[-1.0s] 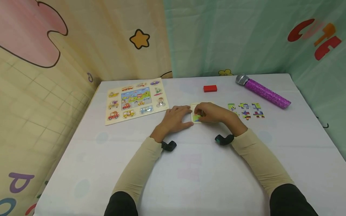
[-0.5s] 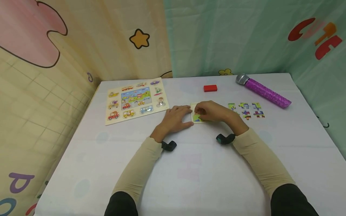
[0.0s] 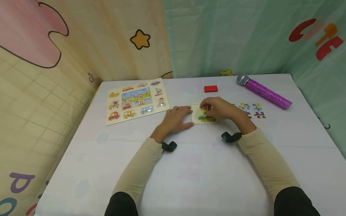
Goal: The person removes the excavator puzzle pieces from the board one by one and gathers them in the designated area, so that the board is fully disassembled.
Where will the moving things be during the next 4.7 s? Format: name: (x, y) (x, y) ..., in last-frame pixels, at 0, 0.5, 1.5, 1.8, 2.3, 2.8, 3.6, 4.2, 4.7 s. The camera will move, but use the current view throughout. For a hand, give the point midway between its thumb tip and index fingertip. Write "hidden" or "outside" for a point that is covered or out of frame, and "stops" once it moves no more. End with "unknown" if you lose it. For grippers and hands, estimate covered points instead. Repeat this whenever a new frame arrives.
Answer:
green and blue corner puzzle piece: (203, 115) (235, 119) (236, 124) stops
right hand: (202, 111) (237, 120) (238, 124) (240, 122) (222, 115) (202, 119) stops

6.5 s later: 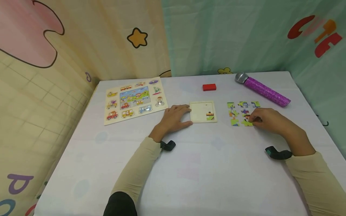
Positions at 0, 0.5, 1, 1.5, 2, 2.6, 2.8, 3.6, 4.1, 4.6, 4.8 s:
green and red corner puzzle piece: (210, 116) (210, 116) (210, 116) (210, 116) (210, 116) (211, 116) (211, 117) (210, 117) (212, 115) (251, 115) (260, 119)
right hand: (251, 124) (248, 118) (212, 115) (209, 117) (209, 118) (209, 118) (209, 118) (209, 119) (212, 117) (250, 115) (260, 121)

